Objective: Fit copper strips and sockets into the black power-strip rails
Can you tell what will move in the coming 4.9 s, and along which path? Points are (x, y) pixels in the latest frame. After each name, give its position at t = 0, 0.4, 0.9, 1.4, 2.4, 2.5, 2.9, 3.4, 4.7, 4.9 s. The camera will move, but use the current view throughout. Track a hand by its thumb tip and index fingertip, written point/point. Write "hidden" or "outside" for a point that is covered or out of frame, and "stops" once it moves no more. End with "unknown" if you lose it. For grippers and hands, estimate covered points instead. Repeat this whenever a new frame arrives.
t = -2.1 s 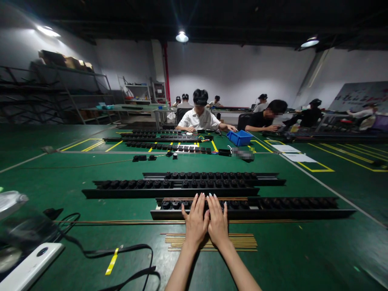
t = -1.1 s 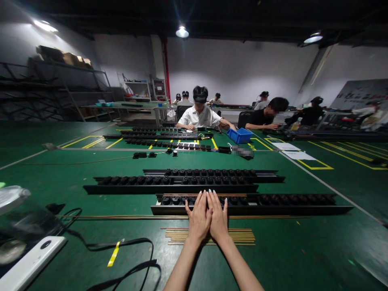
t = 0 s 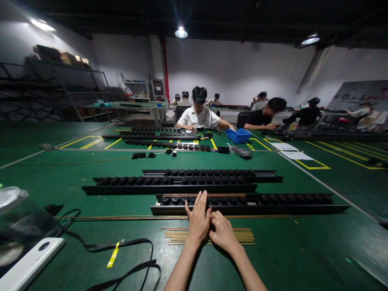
thin copper strip: (207, 229) (207, 227) (206, 226) (208, 224) (210, 218) (211, 216) (210, 203) (208, 198) stops
left hand: (207, 207)/(207, 193) (208, 209)/(207, 193) (211, 224)/(217, 214) (206, 223)/(212, 213) (203, 219)/(208, 207) (202, 217)/(208, 204) (202, 213)/(205, 198) (203, 210)/(204, 195) stops
right hand: (211, 226)/(206, 225) (212, 226)/(203, 223) (211, 224)/(203, 222) (211, 222)/(205, 217) (214, 216)/(210, 212) (217, 216)/(212, 211) (216, 207)/(213, 203) (215, 202)/(211, 198) stops

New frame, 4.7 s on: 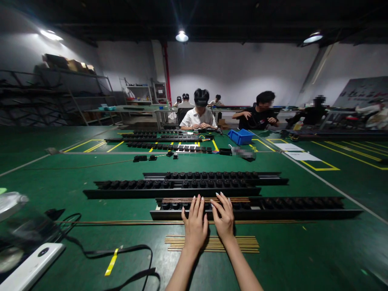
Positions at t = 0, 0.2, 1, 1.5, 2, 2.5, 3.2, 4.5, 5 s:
right hand: (216, 207)/(211, 201) (216, 207)/(211, 201) (204, 211)/(204, 197) (213, 209)/(216, 194) (220, 208)/(223, 194) (225, 208)/(229, 194) (233, 206)/(240, 194) (222, 208)/(225, 194) (214, 210)/(214, 195)

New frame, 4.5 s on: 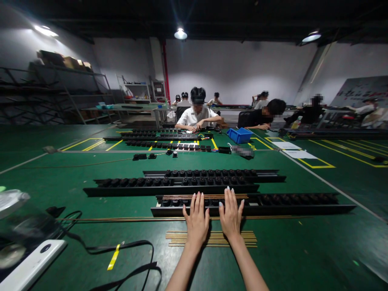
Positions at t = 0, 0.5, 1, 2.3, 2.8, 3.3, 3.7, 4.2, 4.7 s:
left hand: (205, 209)/(204, 194) (205, 209)/(204, 195) (203, 210)/(204, 195) (190, 205)/(189, 191) (182, 203)/(181, 190) (174, 203)/(169, 191) (172, 203)/(165, 192) (180, 203)/(175, 191) (188, 205)/(187, 191)
right hand: (222, 204)/(225, 190) (213, 206)/(214, 192) (208, 208)/(208, 193) (207, 209)/(204, 195) unknown

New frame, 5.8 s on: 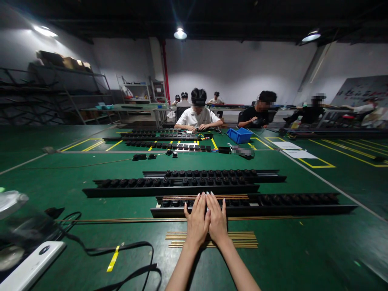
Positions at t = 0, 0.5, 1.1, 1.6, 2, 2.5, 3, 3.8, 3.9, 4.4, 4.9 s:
right hand: (209, 211)/(205, 196) (215, 208)/(214, 194) (221, 206)/(221, 193) (226, 204)/(229, 191) (231, 203)/(233, 191) (235, 203)/(238, 191) (236, 202)/(238, 192) (222, 206)/(225, 192) (222, 206)/(225, 192) (214, 208)/(216, 193) (208, 211)/(208, 195)

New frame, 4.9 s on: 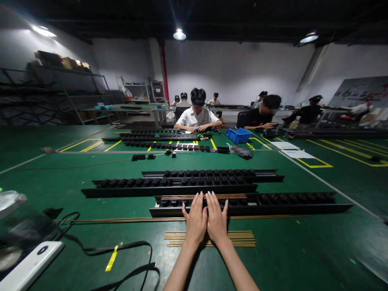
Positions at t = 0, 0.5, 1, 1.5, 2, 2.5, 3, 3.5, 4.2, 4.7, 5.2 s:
left hand: (202, 209)/(204, 195) (204, 210)/(205, 195) (200, 208)/(200, 194) (191, 206)/(191, 192) (181, 204)/(179, 191) (174, 204)/(171, 192) (168, 203)/(165, 191) (170, 203)/(164, 191) (181, 205)/(179, 192) (190, 206)/(189, 192) (196, 208)/(198, 194)

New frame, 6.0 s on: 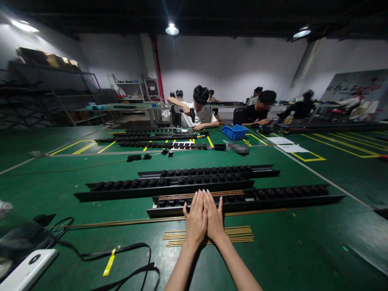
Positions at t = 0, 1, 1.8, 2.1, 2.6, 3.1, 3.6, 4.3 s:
right hand: (204, 209)/(201, 194) (218, 203)/(219, 189) (227, 201)/(227, 189) (229, 201)/(230, 188) (232, 200)/(237, 188) (230, 200)/(237, 187) (223, 201)/(228, 188) (212, 205)/(217, 190)

